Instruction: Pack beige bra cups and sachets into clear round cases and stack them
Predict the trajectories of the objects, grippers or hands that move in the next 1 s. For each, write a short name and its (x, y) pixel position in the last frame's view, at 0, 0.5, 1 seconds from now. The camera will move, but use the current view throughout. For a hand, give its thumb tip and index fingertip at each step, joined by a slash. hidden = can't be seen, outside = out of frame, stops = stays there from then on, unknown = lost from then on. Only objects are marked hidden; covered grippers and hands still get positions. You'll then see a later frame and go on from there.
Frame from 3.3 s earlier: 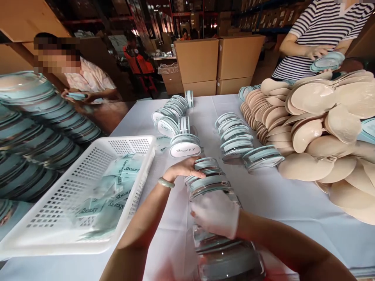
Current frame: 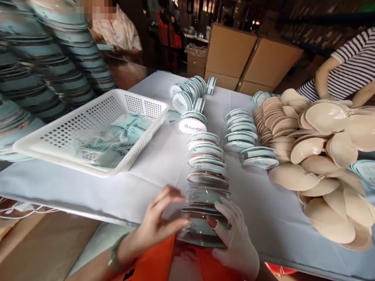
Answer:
stack of clear round cases: (207, 186) (209, 179) (127, 192)
right hand: (210, 241)/(210, 218) (208, 133)/(210, 127) (147, 149)/(163, 119)

